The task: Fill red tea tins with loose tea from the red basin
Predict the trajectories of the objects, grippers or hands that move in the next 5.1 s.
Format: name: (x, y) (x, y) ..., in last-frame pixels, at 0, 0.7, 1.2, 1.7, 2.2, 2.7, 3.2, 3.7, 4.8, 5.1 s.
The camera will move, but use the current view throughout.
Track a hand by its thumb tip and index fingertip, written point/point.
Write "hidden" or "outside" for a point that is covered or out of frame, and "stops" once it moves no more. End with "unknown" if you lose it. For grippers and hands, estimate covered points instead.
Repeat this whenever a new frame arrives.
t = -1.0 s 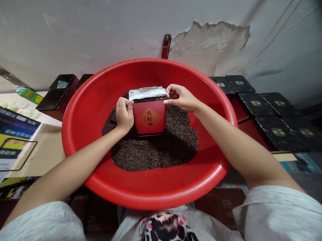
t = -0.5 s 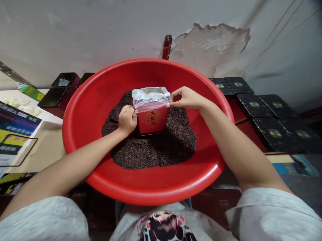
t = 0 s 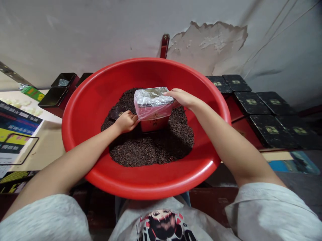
red tea tin: (153, 111) (149, 122) (146, 124) (149, 126) (147, 113) (150, 108) (162, 94) (166, 98) (155, 100) (155, 100)
clear plastic liner bag: (153, 101) (149, 122) (146, 124) (148, 125) (146, 113) (150, 113) (158, 98) (159, 106) (151, 109) (151, 110)
right hand: (162, 94)/(168, 97) (164, 118)/(159, 111) (161, 115)/(156, 112) (164, 116)/(160, 117) (164, 99)/(157, 95) (160, 113)/(165, 95) (171, 97)/(172, 89) (171, 105)/(171, 96) (157, 115)/(160, 98) (161, 117)/(157, 97)

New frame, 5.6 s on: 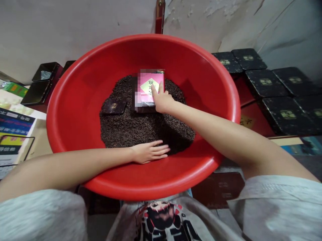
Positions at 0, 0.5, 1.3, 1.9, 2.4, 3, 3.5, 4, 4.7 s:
left hand: (156, 159)/(167, 154) (154, 127)/(162, 129) (153, 113)/(160, 108) (128, 112)/(122, 104) unknown

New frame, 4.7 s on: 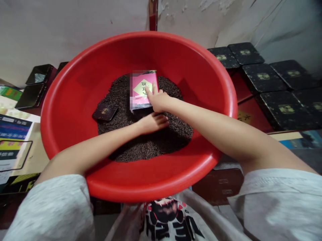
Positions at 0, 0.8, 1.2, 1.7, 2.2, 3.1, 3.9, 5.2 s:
clear plastic liner bag: (140, 103) (140, 100) (141, 101) (141, 103) (143, 97) stops
left hand: (160, 126)/(165, 126) (147, 117)/(156, 114) (151, 158)/(163, 153) (150, 146)/(158, 144) unknown

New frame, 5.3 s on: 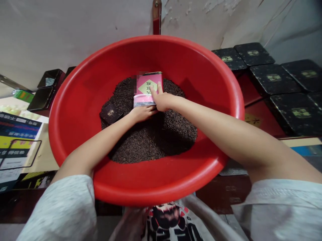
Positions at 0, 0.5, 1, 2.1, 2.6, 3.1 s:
red tea tin: (148, 90) (149, 89) (150, 92) (150, 88) (152, 71) (142, 83)
clear plastic liner bag: (144, 100) (145, 102) (144, 103) (146, 90) (151, 69) (142, 81)
left hand: (153, 116)/(159, 111) (152, 154)/(161, 148) (150, 155)/(157, 154) (154, 107)/(160, 105) (155, 80)/(152, 58) (132, 78)/(131, 66)
right hand: (162, 109)/(150, 85) (163, 110)/(151, 87) (161, 114)/(150, 89) (159, 98)/(155, 80) (166, 76)/(159, 77) (155, 87)/(149, 86)

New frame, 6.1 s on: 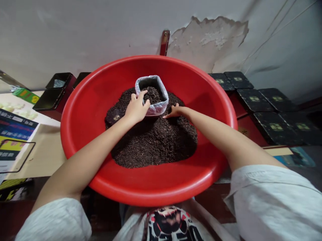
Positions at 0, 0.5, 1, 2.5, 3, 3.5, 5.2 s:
left hand: (148, 101)/(146, 92) (147, 101)/(147, 93) (146, 101)/(148, 94) (147, 101)/(143, 87) (150, 100)/(142, 83) stops
right hand: (163, 120)/(172, 108) (173, 137)/(172, 129) (171, 136)/(171, 132) unknown

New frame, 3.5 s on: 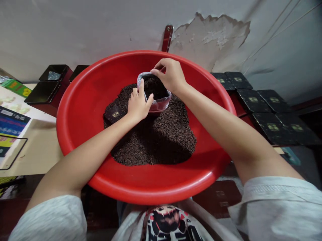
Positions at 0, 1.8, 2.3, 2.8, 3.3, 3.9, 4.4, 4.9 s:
right hand: (151, 74)/(152, 73) (170, 72)/(165, 80) unknown

